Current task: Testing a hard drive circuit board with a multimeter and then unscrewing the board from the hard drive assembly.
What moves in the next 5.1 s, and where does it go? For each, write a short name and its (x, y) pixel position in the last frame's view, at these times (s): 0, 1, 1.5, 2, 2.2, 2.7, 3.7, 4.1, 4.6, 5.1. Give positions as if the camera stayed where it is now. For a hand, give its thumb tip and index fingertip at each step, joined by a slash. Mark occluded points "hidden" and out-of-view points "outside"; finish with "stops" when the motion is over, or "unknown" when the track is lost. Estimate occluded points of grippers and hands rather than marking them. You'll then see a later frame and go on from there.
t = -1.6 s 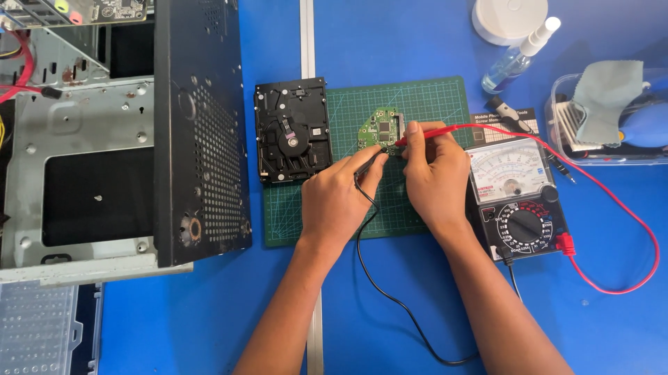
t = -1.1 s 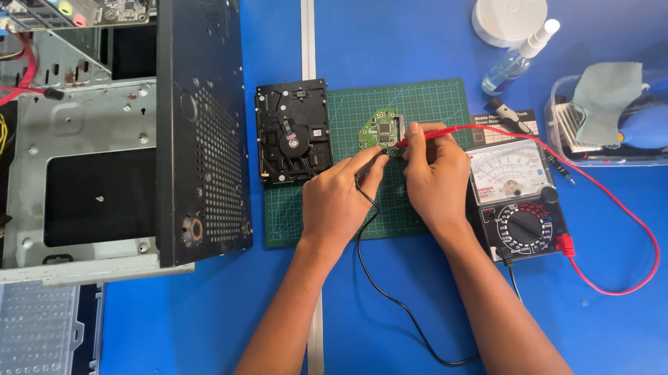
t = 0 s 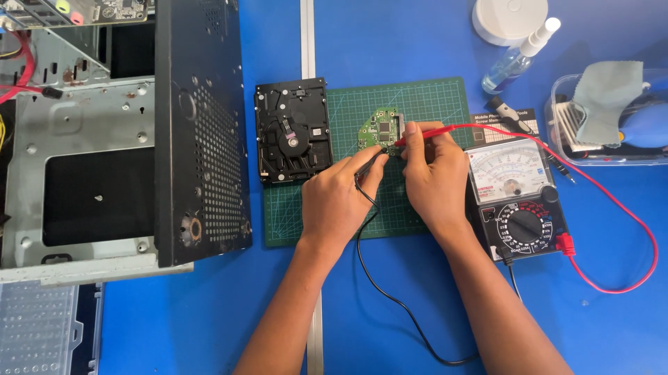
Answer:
black multimeter probe: (367, 165) (364, 165) (362, 166) (358, 165) stops
left hand: (381, 158)/(380, 150) (380, 157)/(376, 157) (375, 156)/(374, 160) (368, 154)/(368, 162) (368, 154)/(366, 158) (372, 154)/(365, 149) (370, 153)/(367, 152) (367, 152)/(365, 159) stops
right hand: (414, 125)/(403, 137) (420, 123)/(408, 138) (423, 123)/(408, 137) (417, 124)/(406, 139) (418, 123)/(406, 139) (415, 125)/(403, 140) (407, 128)/(397, 147) (403, 130)/(395, 150) stops

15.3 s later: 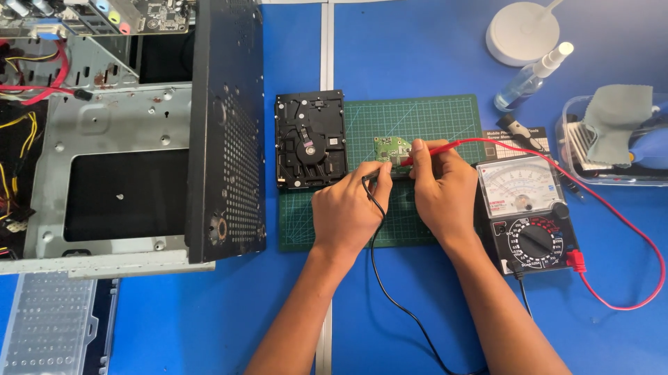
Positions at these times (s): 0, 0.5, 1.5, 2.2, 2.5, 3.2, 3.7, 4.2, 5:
red multimeter probe: (430, 152) (426, 155) (432, 154) (433, 152) (432, 152) (444, 150) stops
left hand: (385, 166)/(381, 174) (384, 167)/(381, 177) (389, 169)/(385, 176) (393, 170)/(387, 175) stops
right hand: (419, 141)/(409, 155) (415, 145)/(406, 160) (423, 142)/(413, 157) (422, 141)/(412, 157) (423, 141)/(413, 160) (436, 138)/(423, 159) (431, 138)/(420, 155) stops

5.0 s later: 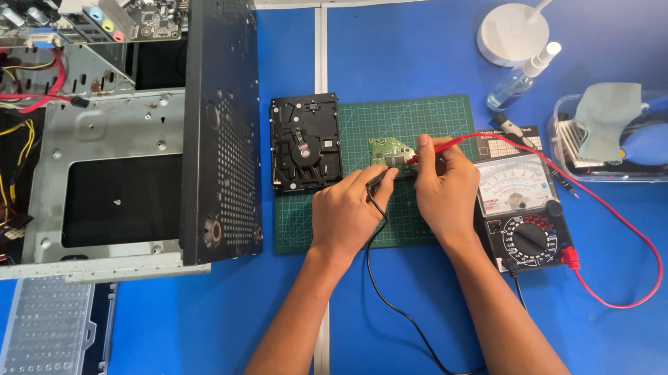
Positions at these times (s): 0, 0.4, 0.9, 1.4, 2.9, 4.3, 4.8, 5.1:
red multimeter probe: (435, 149) (435, 149) (434, 149) (472, 143) (441, 149) stops
black multimeter probe: (377, 179) (377, 179) (378, 180) (357, 174) (373, 175) stops
left hand: (392, 173)/(385, 175) (393, 173)/(385, 174) (392, 173)/(385, 174) (375, 164)/(370, 163) (385, 171)/(378, 162) (390, 172)/(384, 170) stops
right hand: (427, 137)/(415, 155) (425, 137)/(415, 155) (426, 138)/(416, 154) (470, 128)/(445, 142) (432, 137)/(422, 153) (433, 137)/(420, 156) stops

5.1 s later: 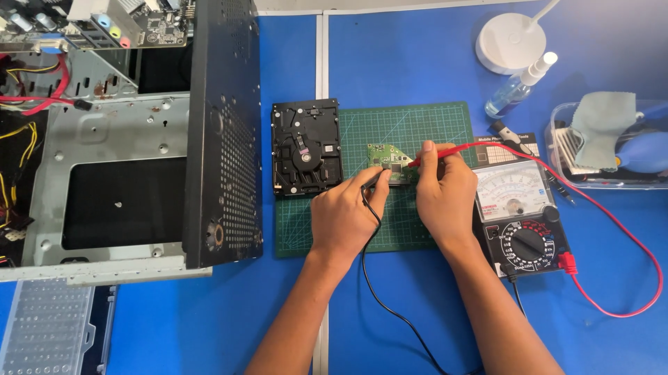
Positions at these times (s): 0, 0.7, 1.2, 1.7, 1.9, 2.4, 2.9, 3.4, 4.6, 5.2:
black multimeter probe: (372, 182) (374, 181) (373, 181) (376, 185) (375, 185) (384, 190) (398, 202) (393, 198) (375, 192) (377, 191)
left hand: (387, 175)/(382, 172) (389, 177)/(382, 173) (389, 175)/(382, 174) (392, 179)/(386, 184) (390, 178)/(385, 183) (396, 182)/(388, 184) (400, 190)/(395, 185) (396, 187)/(390, 185) (391, 180)/(390, 187) (391, 179)/(389, 187)

